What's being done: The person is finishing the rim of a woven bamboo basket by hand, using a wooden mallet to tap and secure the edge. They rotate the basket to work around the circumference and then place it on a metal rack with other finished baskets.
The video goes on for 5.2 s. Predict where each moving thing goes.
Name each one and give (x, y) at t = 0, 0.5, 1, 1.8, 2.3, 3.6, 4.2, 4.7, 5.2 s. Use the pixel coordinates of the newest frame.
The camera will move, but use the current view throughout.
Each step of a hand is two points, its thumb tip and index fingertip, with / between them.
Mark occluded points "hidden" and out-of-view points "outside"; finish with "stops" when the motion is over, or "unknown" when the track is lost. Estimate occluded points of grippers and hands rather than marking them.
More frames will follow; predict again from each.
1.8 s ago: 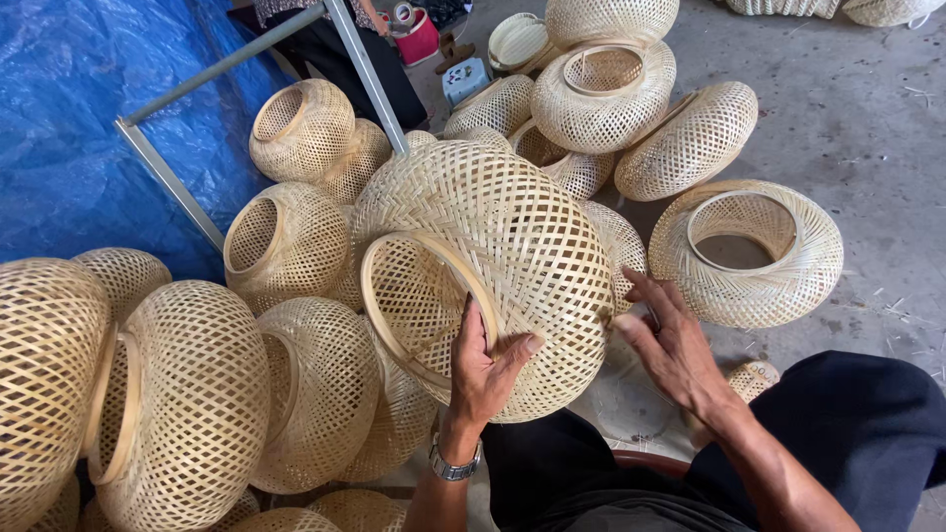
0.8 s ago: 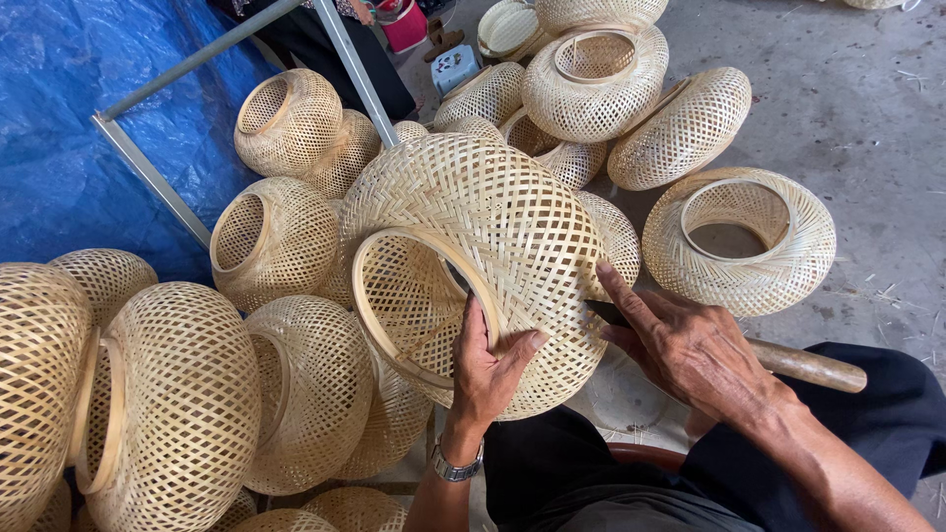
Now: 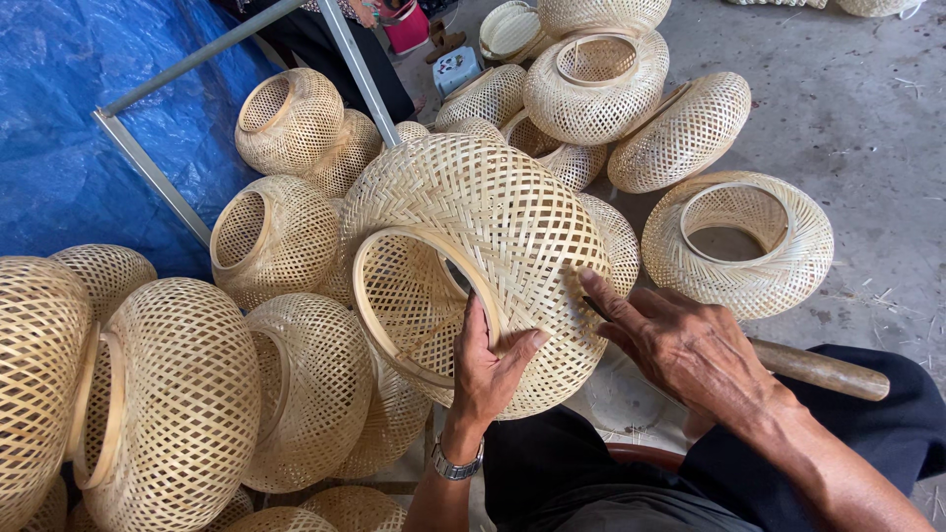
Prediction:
round woven bamboo basket: (477, 272) (477, 271) (472, 278) (437, 276) (446, 278) (429, 280) (423, 308) (418, 315) (454, 296)
knife with long wooden handle: (774, 361) (687, 385) hidden hidden (714, 404) (655, 445) (663, 472) (678, 470) (766, 437)
left hand: (538, 331)/(504, 282) (537, 329)/(501, 277) (511, 333)/(474, 275) (554, 339)/(503, 303) (562, 344)/(510, 306) (513, 325)/(487, 284) (552, 328)/(546, 316) (571, 328)/(562, 315) (606, 313)/(600, 295)
right hand: (606, 337)/(586, 269) (557, 386)/(530, 347) (656, 322)/(645, 287) (583, 334)/(581, 276) (599, 346)/(591, 293) (594, 335)/(594, 296) (564, 343)/(579, 270) (583, 336)/(599, 268) (639, 318)/(653, 270)

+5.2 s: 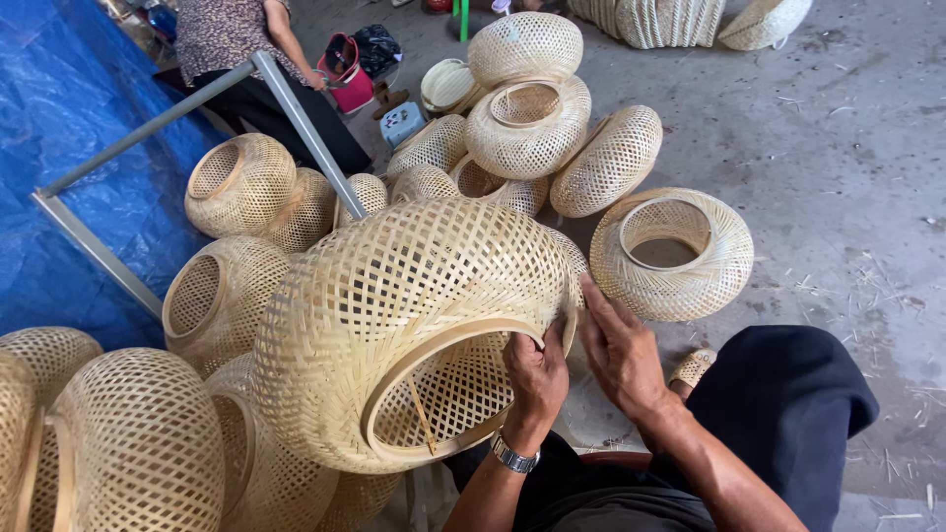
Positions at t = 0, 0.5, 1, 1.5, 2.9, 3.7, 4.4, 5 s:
round woven bamboo basket: (414, 325) (478, 287) (510, 292) (512, 296) (539, 311) (469, 301) (449, 305) (421, 314)
knife with long wooden handle: (702, 411) (772, 366) (798, 301) (798, 304) (797, 403) (640, 408) (667, 442) (644, 471)
left hand: (556, 323)/(548, 306) (551, 330)/(545, 296) (569, 342)/(567, 294) (576, 349)/(573, 289) (573, 378)/(578, 319) (518, 311)/(511, 302) (499, 317)/(507, 294) (502, 331)/(501, 353)
right hand: (583, 322)/(588, 276) (636, 337)/(625, 269) (638, 344)/(587, 293) (640, 343)/(585, 295) (762, 276)/(758, 250) (572, 350)/(584, 279) (631, 332)/(600, 319) (557, 363)/(570, 300)

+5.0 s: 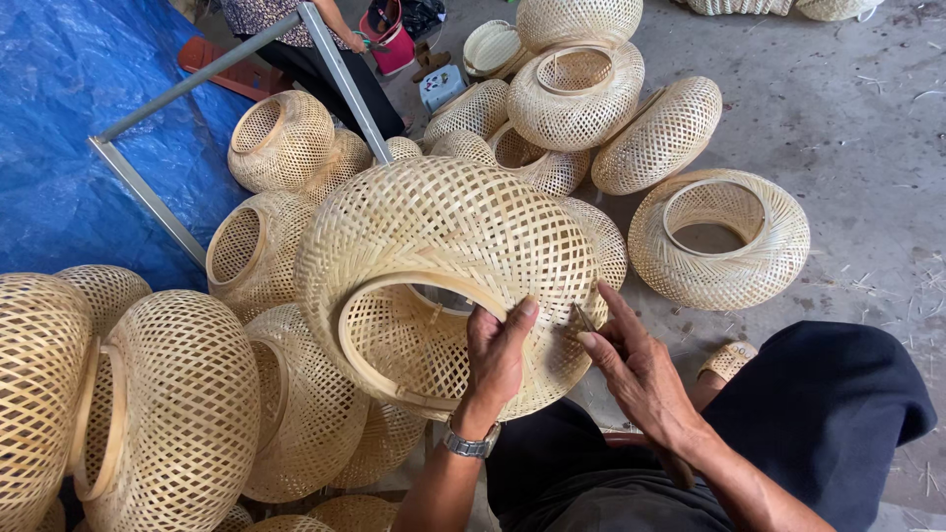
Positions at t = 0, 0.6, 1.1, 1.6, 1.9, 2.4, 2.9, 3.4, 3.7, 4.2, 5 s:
round woven bamboo basket: (449, 281) (435, 292) (422, 302) (431, 298) (424, 299) (415, 305) (449, 288) (441, 291) (447, 293) (456, 299) (467, 293)
knife with long wooden handle: (665, 455) (647, 448) (666, 422) (685, 398) (695, 384) (690, 415) (610, 317) (591, 332) (616, 353) (657, 387) (658, 380)
left hand: (530, 305)/(527, 327) (549, 308)/(556, 291) (547, 306)/(553, 288) (547, 304)/(546, 284) (540, 303)/(541, 287) (500, 294)/(503, 273) (494, 296)/(496, 275) (499, 307)/(501, 285) (502, 310)/(504, 288) (478, 326)/(499, 311) (529, 323)/(541, 285)
right hand: (584, 341)/(602, 279) (587, 338)/(594, 286) (579, 329)/(585, 286) (583, 330)/(587, 290) (589, 322)/(586, 284) (671, 303)/(666, 276) (604, 333)/(608, 278) (576, 340)/(586, 275) (595, 330)/(614, 268) (589, 349)/(601, 256) (598, 337)/(612, 253)

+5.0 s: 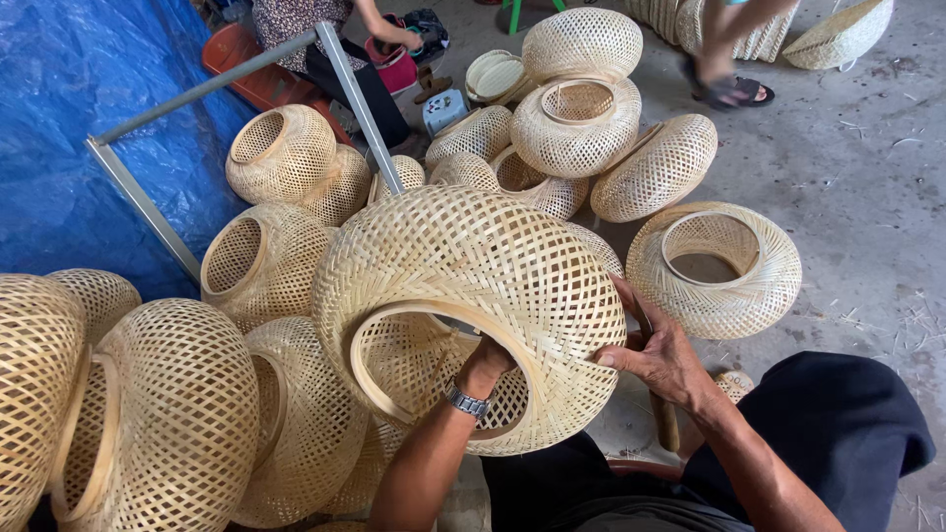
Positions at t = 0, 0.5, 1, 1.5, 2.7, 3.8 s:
left hand: (529, 346)/(541, 307) (512, 343)/(542, 314) (510, 342)/(529, 320) (516, 323)/(529, 315) (517, 333)/(524, 311) (485, 372)/(490, 367)

